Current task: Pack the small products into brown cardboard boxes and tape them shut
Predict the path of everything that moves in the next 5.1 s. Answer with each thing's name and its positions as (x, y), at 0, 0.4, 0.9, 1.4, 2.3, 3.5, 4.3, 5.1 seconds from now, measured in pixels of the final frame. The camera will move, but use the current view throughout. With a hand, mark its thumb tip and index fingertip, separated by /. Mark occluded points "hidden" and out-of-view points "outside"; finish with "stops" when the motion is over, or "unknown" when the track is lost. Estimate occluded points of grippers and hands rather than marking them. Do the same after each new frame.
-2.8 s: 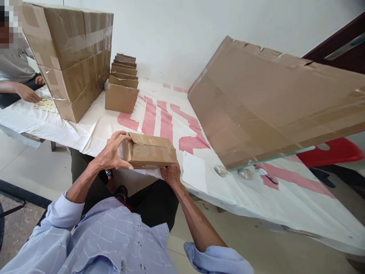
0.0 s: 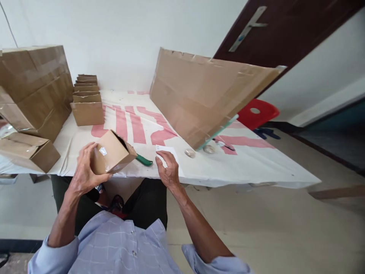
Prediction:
small brown cardboard box with white label: (113, 152) (116, 155) (116, 158) (117, 159) (118, 159) (118, 160) (120, 159) (120, 149)
left hand: (109, 173)/(98, 146) (118, 177)/(107, 147) (121, 178)/(111, 147) (122, 178)/(112, 147) (123, 178)/(114, 148) (123, 178)/(113, 149) (122, 177)/(114, 148) (119, 166)/(111, 138)
right hand: (156, 158)/(153, 153) (121, 154)/(113, 153) (115, 151)/(114, 153) (117, 151)/(114, 155) (119, 151)/(116, 155) (119, 151)/(117, 157) (120, 150)/(119, 156) (169, 144)/(169, 146)

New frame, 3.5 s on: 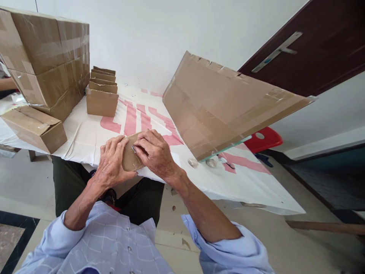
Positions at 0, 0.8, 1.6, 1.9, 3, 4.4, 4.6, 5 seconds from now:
small brown cardboard box with white label: (133, 152) (134, 152) (138, 142) stops
left hand: (133, 171)/(130, 141) (133, 171)/(132, 140) (133, 159)/(132, 129) (132, 157)/(134, 127) (131, 157)/(131, 129) (134, 160)/(130, 129) stops
right hand: (136, 144)/(132, 149) (140, 143)/(138, 149) (177, 148)/(176, 150) (172, 145)/(171, 147) (169, 159)/(169, 155) (169, 151)/(165, 153) stops

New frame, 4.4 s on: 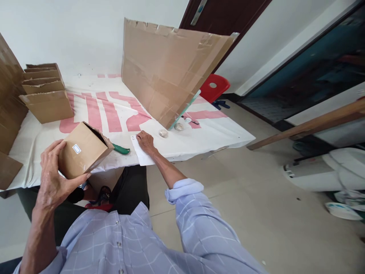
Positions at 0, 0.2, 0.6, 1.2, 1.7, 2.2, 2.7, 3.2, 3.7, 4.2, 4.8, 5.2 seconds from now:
small brown cardboard box with white label: (85, 150) (85, 150) (85, 150) (84, 150) (84, 150) (85, 150) (85, 154) (91, 155) (93, 156) stops
left hand: (89, 170)/(68, 141) (90, 170)/(69, 141) (89, 170)/(68, 142) (87, 170)/(67, 142) (87, 170)/(68, 143) (88, 171)/(68, 143) (89, 175)/(71, 145) (95, 178)/(80, 146) (99, 177)/(84, 147) (99, 178)/(85, 148) (97, 179)/(84, 149) (96, 180)/(84, 149)
right hand: (138, 137)/(136, 139) (138, 137)/(136, 139) (138, 136)/(137, 139) (137, 138)/(136, 140) (137, 138)/(136, 141) (136, 138)/(136, 139) (140, 131)/(137, 133) (94, 149)/(87, 152) (94, 151)/(93, 155) (93, 152)/(92, 155) (92, 155)/(90, 158) (91, 155)/(89, 158)

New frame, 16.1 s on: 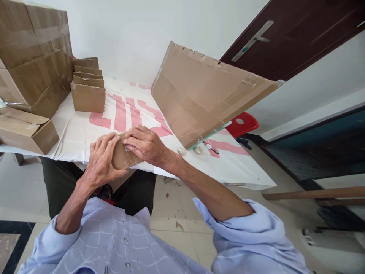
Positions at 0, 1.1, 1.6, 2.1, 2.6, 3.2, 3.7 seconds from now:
right hand: (126, 143)/(123, 148) (132, 139)/(125, 142) (126, 143)/(124, 148) (127, 142)/(125, 150) (130, 143)/(124, 148) (132, 147)/(126, 152) (127, 143)/(128, 146)

